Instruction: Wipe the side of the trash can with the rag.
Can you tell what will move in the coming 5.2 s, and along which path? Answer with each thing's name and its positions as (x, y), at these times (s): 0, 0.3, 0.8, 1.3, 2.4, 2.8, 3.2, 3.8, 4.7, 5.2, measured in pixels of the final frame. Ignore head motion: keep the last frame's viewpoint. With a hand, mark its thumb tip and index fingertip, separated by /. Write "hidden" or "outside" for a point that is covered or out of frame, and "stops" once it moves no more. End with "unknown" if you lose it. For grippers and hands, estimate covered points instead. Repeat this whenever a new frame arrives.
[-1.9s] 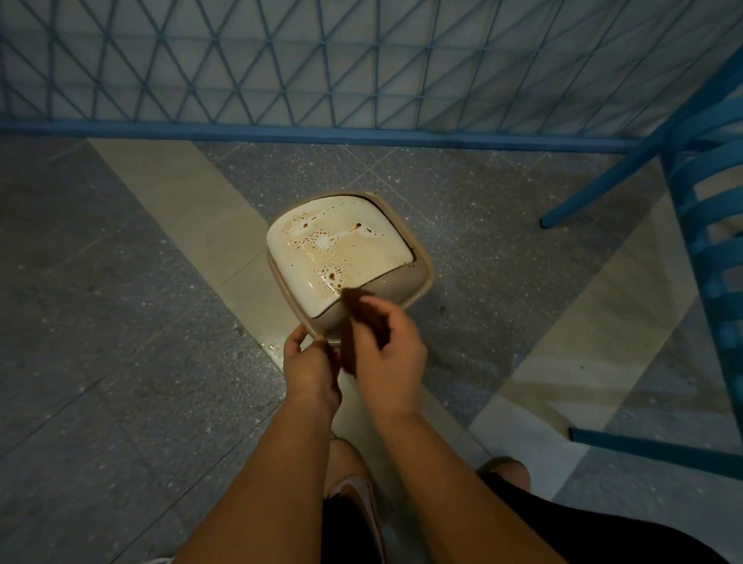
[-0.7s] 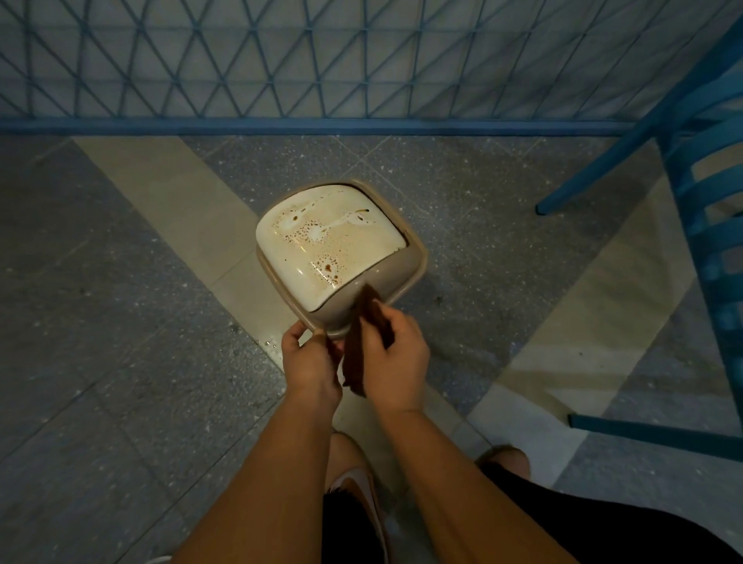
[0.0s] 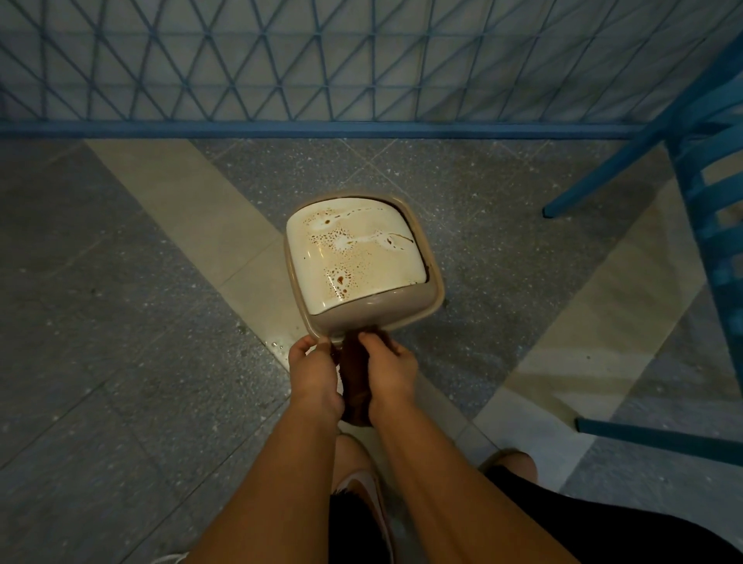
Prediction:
brown trash can with cream swing lid: (362, 265) (364, 265) (353, 261) (341, 268) (346, 267) (348, 268) (352, 268) (346, 270) (359, 270) (350, 280)
dark brown rag: (354, 376) (391, 363) (430, 339) (404, 367) (405, 341) (371, 386) (415, 333) (398, 329) (430, 367) (398, 373)
left hand: (329, 341)/(326, 334) (328, 336)/(323, 332) (313, 331)/(307, 325) (344, 339)/(329, 335) (348, 339)/(333, 332) (350, 340)/(336, 333) (339, 334)/(329, 328) (334, 341)/(314, 327) (313, 352)/(306, 340) (349, 348)/(337, 342)
right hand: (356, 337)/(364, 337) (392, 320)/(401, 317) (434, 294)/(432, 309) (410, 328)/(414, 332) (408, 303)/(418, 301) (385, 353)/(390, 352) (422, 296)/(434, 295) (398, 311)/(398, 298) (444, 334)/(453, 341) (412, 340)/(424, 341)

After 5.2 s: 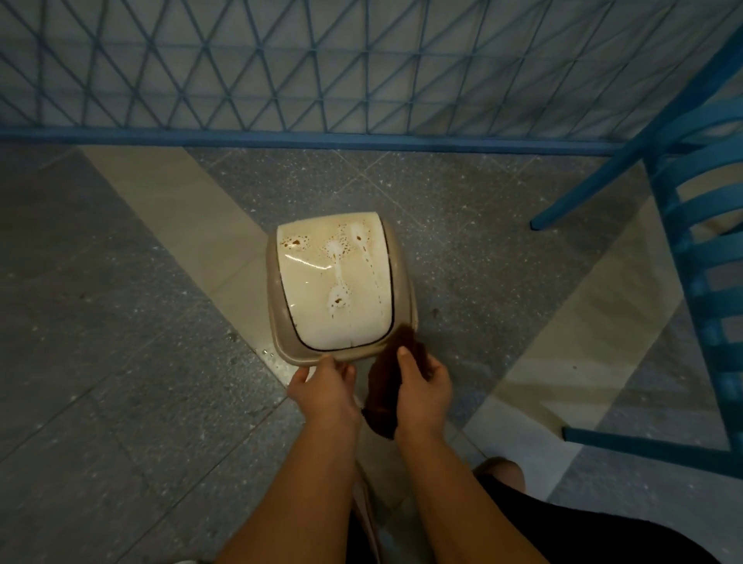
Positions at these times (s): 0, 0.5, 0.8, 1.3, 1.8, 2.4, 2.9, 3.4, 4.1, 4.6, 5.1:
dark brown rag: (385, 381) (409, 353) (381, 378) (424, 380) (386, 400) (381, 401) (414, 342) (423, 326) (360, 396) (412, 341) (412, 351)
left hand: (338, 356)/(327, 350) (342, 357)/(316, 356) (346, 356)/(317, 352) (312, 344)/(285, 348) (350, 360)/(346, 356) (353, 361)/(342, 354) (350, 360)/(339, 351) (349, 358)/(338, 349) (317, 367)/(316, 354) (310, 369)/(302, 357) (304, 361)/(297, 346)
right hand: (400, 349)/(411, 349) (423, 321)/(436, 320) (391, 347)/(405, 345) (436, 347)/(445, 351) (391, 363)/(398, 361) (387, 365)/(396, 363) (412, 310)/(421, 309) (418, 290)/(424, 293) (364, 360)/(373, 363) (421, 302)/(429, 302) (416, 313)/(418, 315)

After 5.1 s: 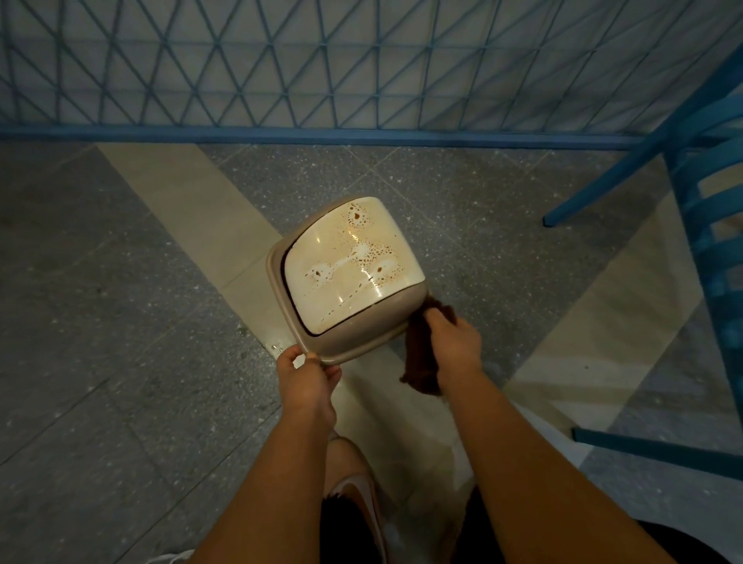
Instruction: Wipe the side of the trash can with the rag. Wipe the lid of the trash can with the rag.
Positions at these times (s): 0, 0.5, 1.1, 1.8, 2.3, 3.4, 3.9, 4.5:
brown trash can with cream swing lid: (348, 279) (356, 286) (361, 290) (379, 297) (391, 303) (400, 311) (383, 325) (383, 328)
dark brown rag: (420, 348) (395, 398) (417, 386) (469, 346) (417, 396) (487, 300) (458, 330) (429, 314)
left hand: (313, 356)/(305, 341) (346, 349)/(334, 344) (351, 352)/(342, 350) (341, 369)/(335, 357) (391, 394)/(388, 392) (429, 295)/(394, 236) (432, 328)/(378, 242) (429, 333)/(387, 246)
right hand: (425, 310)/(427, 312) (399, 357)/(395, 366) (425, 345)/(433, 348) (479, 321)/(490, 302) (418, 386)/(408, 359) (493, 276)/(496, 247) (459, 335)/(461, 302) (441, 335)/(424, 308)

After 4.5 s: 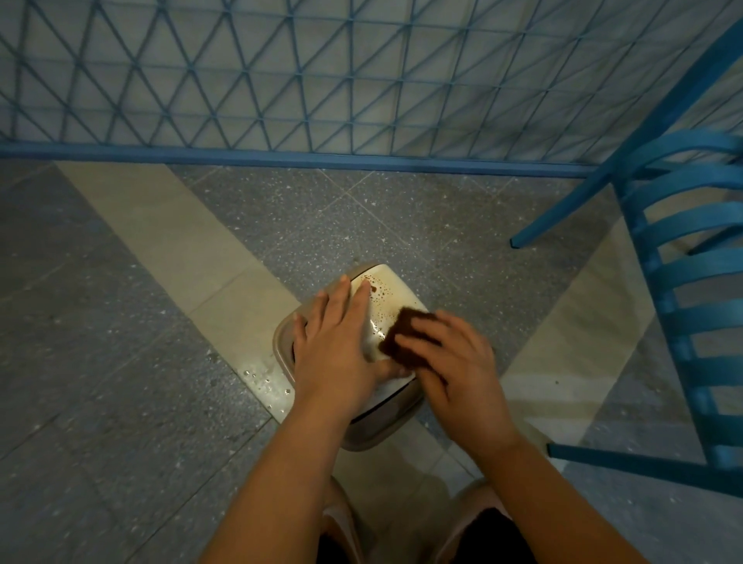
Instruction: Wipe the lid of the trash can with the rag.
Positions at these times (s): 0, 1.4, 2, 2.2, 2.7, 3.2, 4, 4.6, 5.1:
brown trash can with cream swing lid: (361, 352) (365, 352) (367, 352) (367, 353) (365, 353) (365, 354) (340, 358) stops
dark brown rag: (406, 337) (411, 294) (404, 286) (367, 297) (392, 305) (455, 360) (401, 348) (404, 368) (381, 318)
left hand: (406, 356)/(364, 270) (409, 360)/(349, 271) (409, 360)/(347, 270) (398, 353)/(350, 269) (404, 355)/(348, 269) (399, 368)/(350, 266) (373, 382)/(334, 293) stops
right hand: (418, 358)/(401, 331) (425, 301)/(404, 282) (420, 290)/(397, 278) (387, 307)/(364, 287) (412, 314)/(392, 292) (447, 335)/(438, 326) (407, 327)/(403, 315) (405, 346)/(403, 332) (389, 330)/(386, 303)

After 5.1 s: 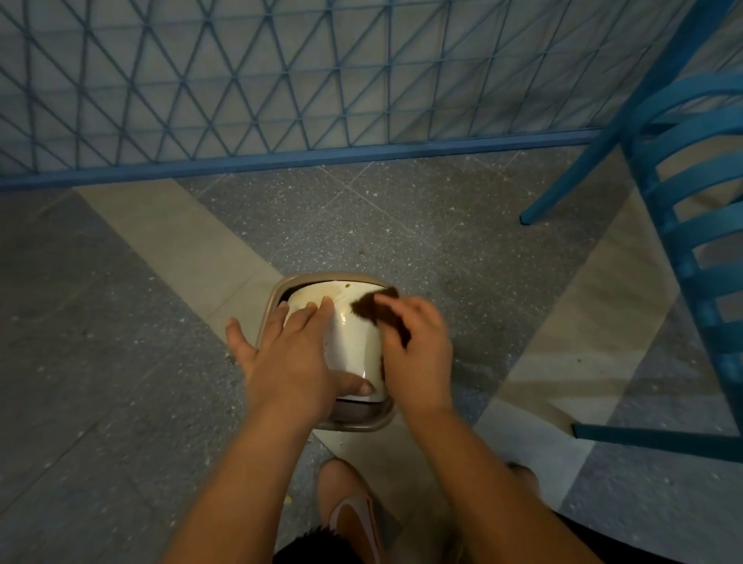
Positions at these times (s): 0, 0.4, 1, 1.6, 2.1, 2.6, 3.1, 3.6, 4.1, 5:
brown trash can with cream swing lid: (338, 350) (335, 351) (333, 353) (333, 351) (330, 354) (330, 354) (331, 355) (327, 355) (319, 348) (288, 347)
dark brown rag: (375, 308) (360, 345) (374, 350) (343, 318) (336, 318) (354, 362) (374, 383) (354, 309) (349, 349) (368, 347)
left hand: (375, 371)/(329, 287) (368, 376)/(328, 287) (362, 397)/(326, 288) (366, 402)/(330, 290) (366, 402)/(326, 294) (360, 402)/(325, 294) (357, 407)/(323, 295) (354, 395)/(298, 287) (363, 392)/(277, 360) (266, 386)/(223, 360)
right hand: (384, 319)/(379, 293) (375, 363)/(363, 332) (402, 363)/(383, 341) (361, 330)/(340, 305) (355, 327)/(335, 307) (378, 371)/(359, 353) (395, 389)/(380, 375) (383, 320)/(362, 301) (368, 367)/(353, 344) (378, 337)/(358, 313)

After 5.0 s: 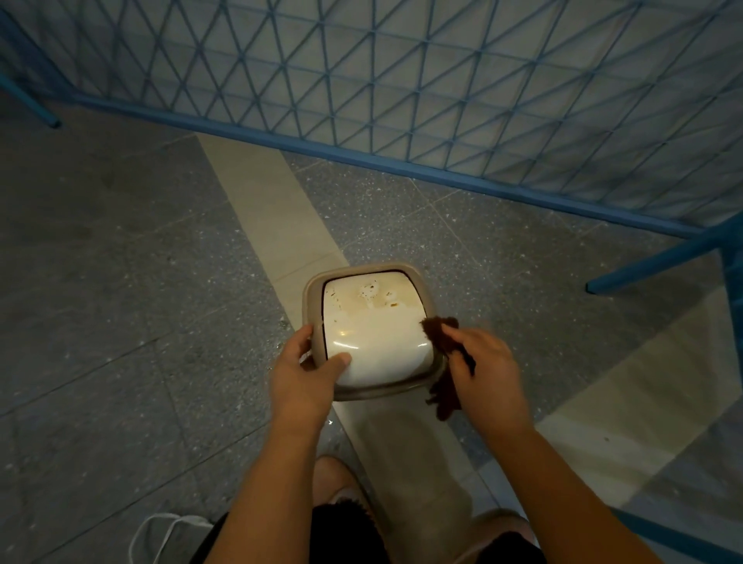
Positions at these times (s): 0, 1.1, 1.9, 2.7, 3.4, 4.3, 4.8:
brown trash can with cream swing lid: (373, 331) (371, 328) (396, 339) (397, 337) (409, 345) (421, 345) (423, 346)
dark brown rag: (442, 355) (373, 330) (430, 362) (431, 353) (424, 367) (443, 376) (446, 377)
left hand: (348, 357)/(315, 323) (361, 360)/(319, 318) (363, 336)/(347, 315) (385, 344)/(365, 298) (391, 346)/(353, 314) (397, 342)/(363, 307) (397, 343)/(364, 308)
right hand: (454, 350)/(442, 323) (391, 351)/(376, 328) (440, 348)/(433, 322) (447, 354)/(434, 330) (437, 365)/(428, 341) (452, 373)/(453, 346) (458, 374)/(454, 351)

